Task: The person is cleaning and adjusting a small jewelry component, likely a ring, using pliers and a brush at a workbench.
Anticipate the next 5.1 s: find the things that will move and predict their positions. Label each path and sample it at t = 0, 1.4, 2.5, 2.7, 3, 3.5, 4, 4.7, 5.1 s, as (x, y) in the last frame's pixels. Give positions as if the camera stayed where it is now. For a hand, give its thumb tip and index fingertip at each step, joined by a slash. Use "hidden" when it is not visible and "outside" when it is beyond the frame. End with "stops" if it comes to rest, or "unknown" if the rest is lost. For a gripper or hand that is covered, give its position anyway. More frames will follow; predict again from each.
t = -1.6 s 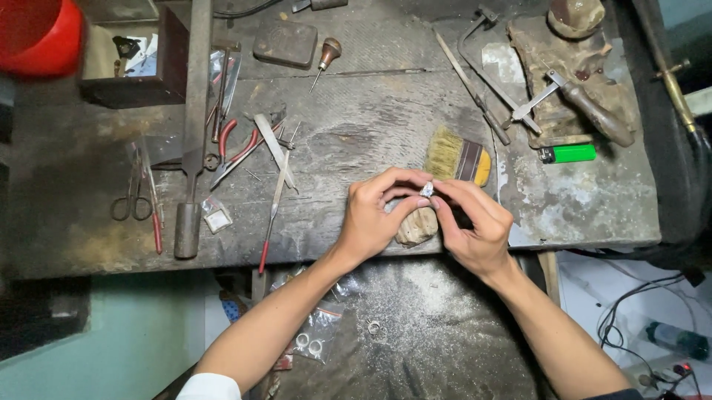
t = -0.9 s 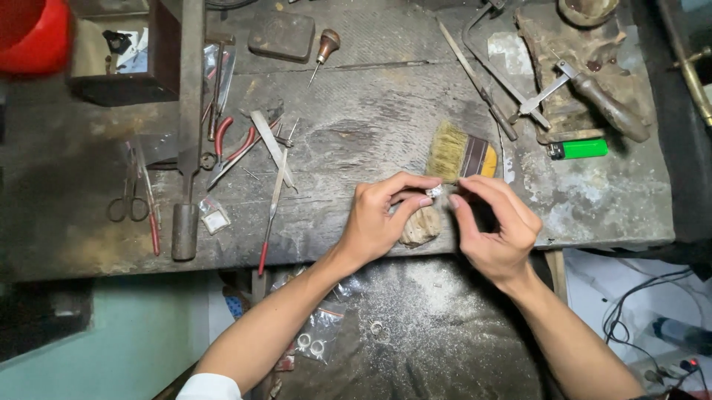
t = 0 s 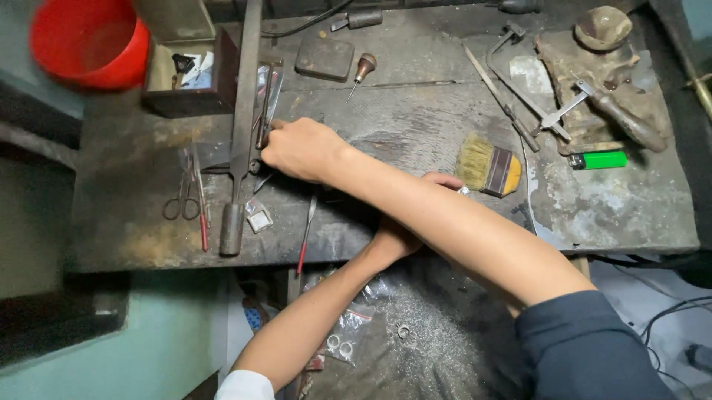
silver ring: (463, 191) (468, 206) (474, 217) (475, 218) (476, 220) (479, 224) (477, 225) (469, 219) (468, 216)
red-handled pliers: hidden (505, 243) (493, 242) (491, 242) (492, 243) (495, 246) (493, 255) (476, 256) (474, 255)
left hand: (443, 212)/(440, 188) (466, 210)/(475, 197) (475, 226)/(479, 215) (473, 225)/(474, 220) (474, 226)/(475, 224) (474, 228)/(476, 227) (472, 227)/(476, 221) (472, 223)/(476, 211) (471, 219)/(475, 209)
right hand: (283, 153)/(281, 159) (490, 245)/(483, 251) (477, 242)/(484, 269) (477, 241)/(486, 271) (481, 242)/(493, 273) (483, 245)/(499, 276) (494, 259)/(474, 255) (480, 256)/(457, 254) (479, 249)/(454, 255)

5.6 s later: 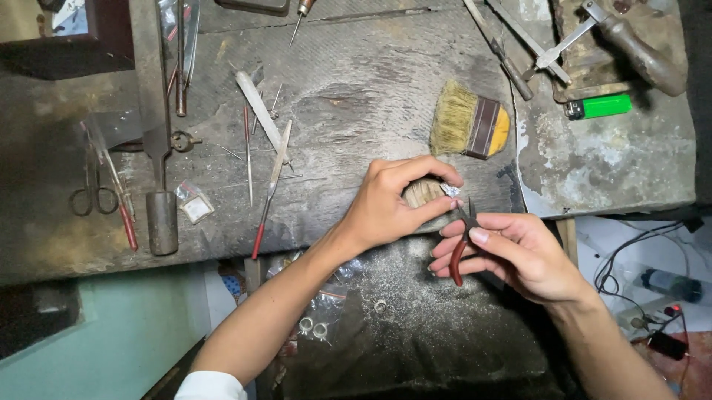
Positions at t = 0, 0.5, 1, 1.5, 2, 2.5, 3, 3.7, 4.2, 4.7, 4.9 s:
silver ring: (451, 190) (449, 192) (445, 200) (441, 199) (441, 201) (443, 198) (444, 196) (446, 187) (445, 191) (444, 188) (442, 186)
red-handled pliers: (466, 239) (463, 237) (463, 237) (463, 229) (462, 226) (459, 220) (493, 235) (490, 192) (490, 196) (502, 191) (499, 184)
left hand: (458, 201)/(458, 183) (451, 203)/(458, 186) (446, 201)/(453, 192) (447, 201)/(458, 195) (445, 201)/(455, 195) (446, 197)/(456, 193) (450, 199)/(458, 187) (447, 198)/(457, 179) (446, 199)/(454, 182) (447, 192)/(457, 177) (446, 189)/(456, 174)
right hand: (472, 235)/(442, 237) (470, 232)/(441, 235) (464, 229)/(441, 233) (461, 225)/(449, 248) (453, 224)/(459, 257) (452, 215)/(459, 244) (477, 229)/(468, 246) (451, 189)/(462, 182) (450, 187)/(461, 184) (489, 183)/(475, 162) (496, 179)/(480, 149)

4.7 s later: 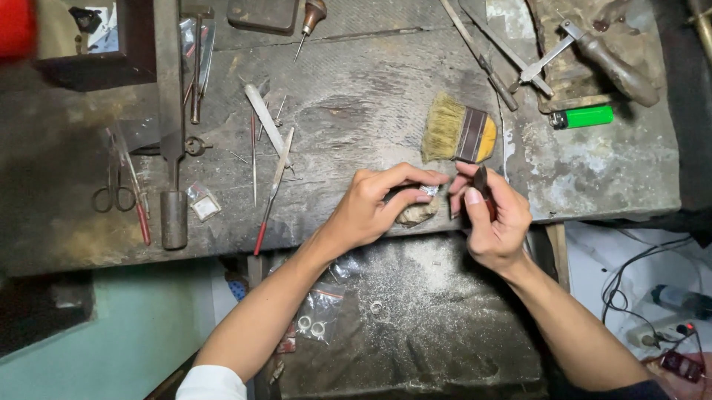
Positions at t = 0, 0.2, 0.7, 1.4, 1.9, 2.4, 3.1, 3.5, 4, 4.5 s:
red-handled pliers: (484, 194) (480, 187) (474, 187) (452, 227) (452, 219) (451, 212) (455, 221) stops
left hand: (431, 193)/(440, 180) (429, 191)/(439, 178) (430, 188)/(438, 170) (424, 194)/(437, 181) (424, 189)/(425, 189) (427, 188)/(425, 192) (424, 186)/(427, 189) (422, 185)/(436, 182) stops
right hand: (471, 186)/(459, 167) (477, 183)/(463, 156) (466, 183)/(453, 159) (456, 223)/(431, 227) (451, 216)/(435, 238) (447, 210)/(444, 236) (454, 217)/(439, 236) (453, 220)/(440, 239) (448, 219)/(439, 237) (445, 215)/(448, 245)

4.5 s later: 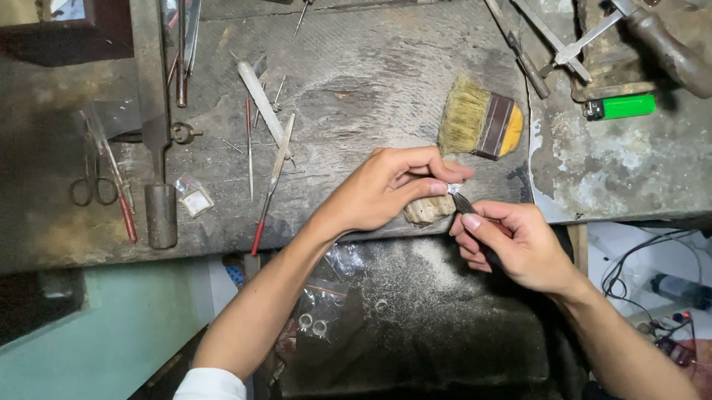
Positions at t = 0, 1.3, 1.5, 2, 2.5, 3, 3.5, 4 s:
red-handled pliers: (476, 227) (473, 230) (471, 225) (465, 221) (466, 221) (479, 249) (473, 237) (479, 224)
right hand: (465, 216)/(467, 249) (470, 225)/(452, 243) (469, 223)/(454, 245) (464, 220)/(468, 244) (464, 221)/(468, 246) (480, 238)/(455, 252) (475, 230)/(454, 250) (476, 225)/(472, 253)

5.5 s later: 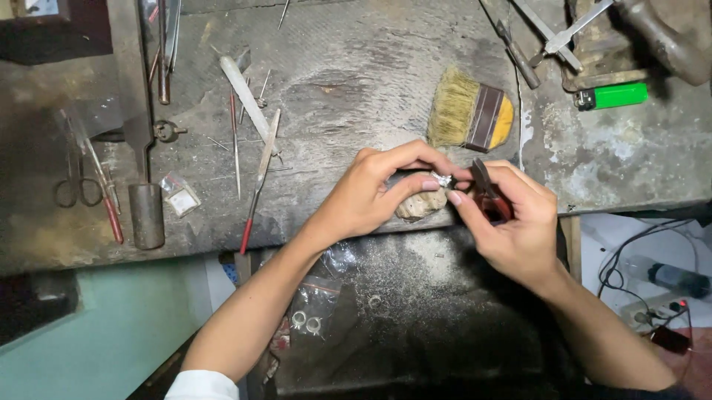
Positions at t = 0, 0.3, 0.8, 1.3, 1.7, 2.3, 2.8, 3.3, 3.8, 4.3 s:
red-handled pliers: (489, 194) (489, 192) (490, 201) (440, 226) (434, 223) (437, 222) (444, 223) (450, 217) stops
right hand: (454, 190)/(460, 177) (453, 182)/(458, 178) (469, 199)/(455, 194) (448, 226)/(414, 233) (445, 218)/(411, 221) (440, 211)/(417, 224) (452, 221)/(423, 227) (458, 218)/(430, 221) (460, 215)/(431, 221) (457, 209)/(434, 223)

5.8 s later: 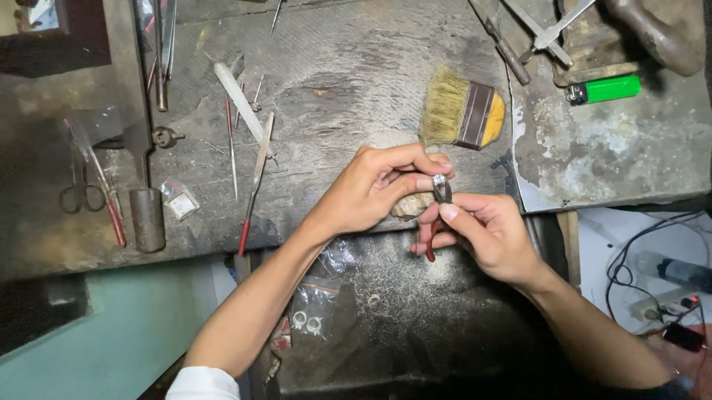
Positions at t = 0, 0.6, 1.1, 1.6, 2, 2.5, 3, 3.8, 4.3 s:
silver ring: (438, 180) (429, 176) (422, 177) (422, 178) (431, 174) (445, 193) stops
red-handled pliers: (441, 213) (443, 224) (431, 223) (432, 224) (454, 223) (471, 235) (468, 233) (463, 222) (460, 217)
left hand: (434, 183)/(444, 178) (425, 178)/(442, 166) (419, 183)/(424, 173) (420, 185)/(431, 169) (439, 184)/(441, 166) (449, 205)/(454, 190) (445, 206)/(443, 196) (444, 205)/(446, 201) (445, 204)/(450, 198)
right hand: (441, 210)/(420, 224) (444, 222)/(421, 228) (433, 213)/(410, 228) (433, 213)/(411, 234) (454, 215)/(432, 226) (468, 233)/(454, 256) (462, 227)/(452, 252) (464, 222)/(470, 248) (463, 222)/(472, 247)

